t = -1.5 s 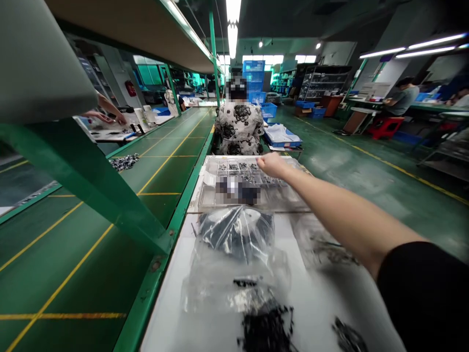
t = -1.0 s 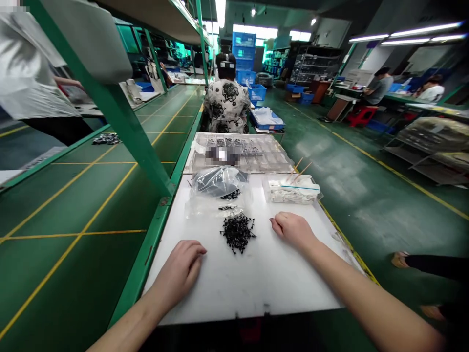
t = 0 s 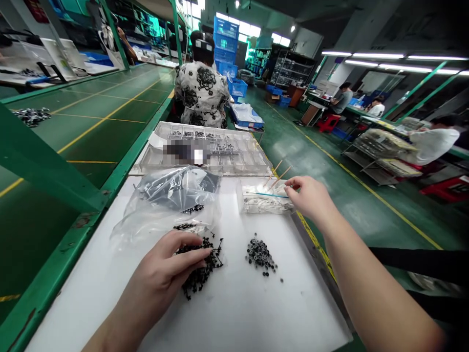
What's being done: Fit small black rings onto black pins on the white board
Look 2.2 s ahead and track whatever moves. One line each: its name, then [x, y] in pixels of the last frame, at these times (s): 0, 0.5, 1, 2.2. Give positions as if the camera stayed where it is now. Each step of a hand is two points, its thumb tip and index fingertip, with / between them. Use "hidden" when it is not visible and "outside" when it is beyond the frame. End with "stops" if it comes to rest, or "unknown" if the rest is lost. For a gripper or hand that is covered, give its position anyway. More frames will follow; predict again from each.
thin blue-handled brush: [274, 196] [267, 193] [270, 189] [269, 226]
black pin: hidden [198, 247] [197, 246] [203, 263]
left hand: [195, 257]/[209, 252] [201, 245]/[196, 248] [198, 246]/[199, 243] [203, 263]/[198, 263]
right hand: [287, 186]/[284, 186] [277, 198]/[280, 200] [278, 196]/[283, 199] [287, 238]/[290, 231]

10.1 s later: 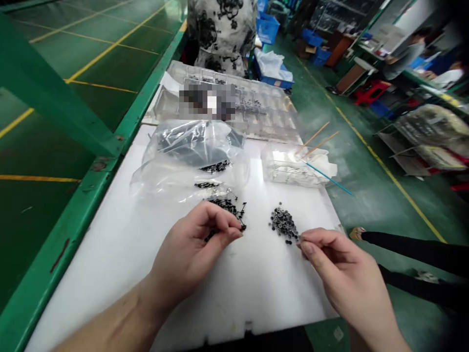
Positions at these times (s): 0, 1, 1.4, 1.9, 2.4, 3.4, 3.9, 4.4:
thin blue-handled brush: [327, 177] [327, 177] [327, 177] [327, 177] [327, 177] [327, 177] [321, 173] [338, 176]
black pin: [242, 228] [241, 234] [239, 239] [243, 248] [245, 239] [247, 230] [240, 228] [239, 230]
small black ring: [300, 241] [249, 236] [244, 238] [260, 248] hidden hidden hidden hidden
left hand: [233, 226]/[222, 234] [233, 233]/[226, 245] [227, 236]/[228, 253] [246, 252]/[243, 244] [244, 238]/[245, 245] [241, 230]/[246, 239] [236, 224]/[235, 234] [238, 226]/[236, 239]
right hand: [297, 242]/[297, 241] [248, 242]/[245, 233] [241, 241]/[237, 234] [257, 249]/[255, 247] [231, 257]/[237, 258] [303, 223]/[306, 213] [336, 176]/[338, 183] [355, 179]/[357, 181]

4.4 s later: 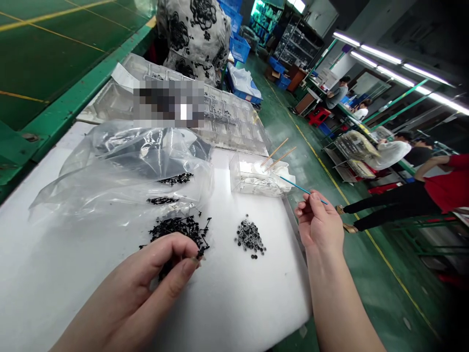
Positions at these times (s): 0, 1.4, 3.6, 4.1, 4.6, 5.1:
thin blue-handled brush: [299, 188] [281, 242] [295, 189] stops
black pin: [199, 257] [191, 250] [196, 254] [196, 255] [198, 261] [197, 266]
small black ring: hidden hidden [264, 250] [266, 253] [257, 255] [200, 268]
left hand: [195, 254]/[195, 267] [188, 253]/[194, 260] [189, 262]/[193, 257] [188, 258]/[194, 268] [191, 261]/[198, 271] [194, 267]/[198, 280]
right hand: [311, 191]/[314, 192] [316, 243]/[310, 249] [270, 248]/[271, 243] [270, 255]/[266, 251] [258, 260]/[259, 262] [204, 272]/[205, 267]

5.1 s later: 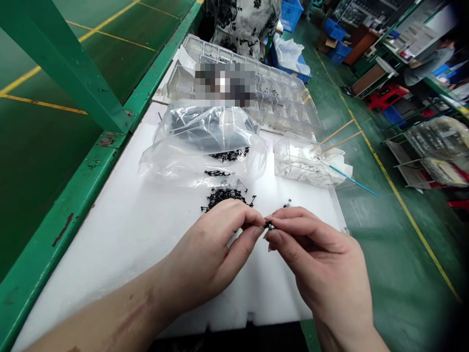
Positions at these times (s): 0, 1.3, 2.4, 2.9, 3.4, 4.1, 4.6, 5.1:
thin blue-handled brush: [351, 180] [351, 180] [351, 180] [351, 180] [345, 196] [333, 228] [318, 229] [316, 228]
black pin: [267, 225] [286, 244] hidden hidden [318, 224] stops
small black ring: hidden [272, 239] hidden hidden [316, 221] stops
small black ring: [270, 226] [306, 246] hidden hidden [325, 229] stops
left hand: [257, 227]/[262, 238] [262, 238]/[264, 229] [240, 212]/[240, 214] [244, 215]/[252, 219] [251, 223]/[248, 220] [253, 222]/[240, 220] stops
right hand: [268, 233]/[272, 228] [302, 246]/[305, 243] [306, 217]/[304, 217] [303, 205]/[298, 200] unknown

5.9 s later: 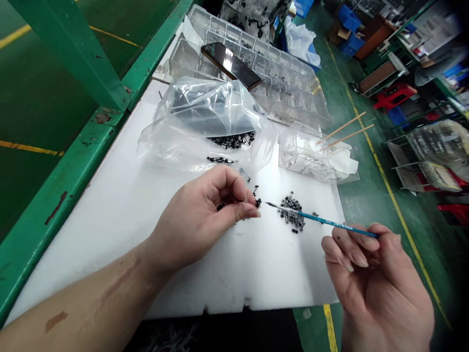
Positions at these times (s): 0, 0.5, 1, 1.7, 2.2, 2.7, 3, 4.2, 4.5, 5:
thin blue-handled brush: [327, 222] [366, 173] [357, 174] stops
black pin: [257, 202] [255, 207] [256, 208] [260, 207] [264, 213] [265, 215] [265, 215] [265, 221] [264, 226] [268, 227]
small black ring: hidden hidden hidden [307, 233] [290, 222] [287, 223] [285, 228] [270, 222] [267, 225] [289, 234]
left hand: [257, 206]/[245, 205] [255, 202]/[229, 205] [256, 202]/[231, 205] [257, 208]/[239, 209] [263, 215]/[243, 216] [265, 217]/[247, 219] [264, 218]/[245, 219] [258, 218]/[250, 228] [251, 215]/[247, 237] [260, 225]/[262, 227]
right hand: [386, 233]/[378, 231] [396, 176]/[387, 187] [384, 205]/[384, 210] [310, 235]/[308, 239] [285, 223]/[285, 219] [287, 226]/[290, 217] [286, 226]/[288, 225] [265, 225]/[267, 211] [265, 230]/[260, 222] [286, 234]/[286, 232]

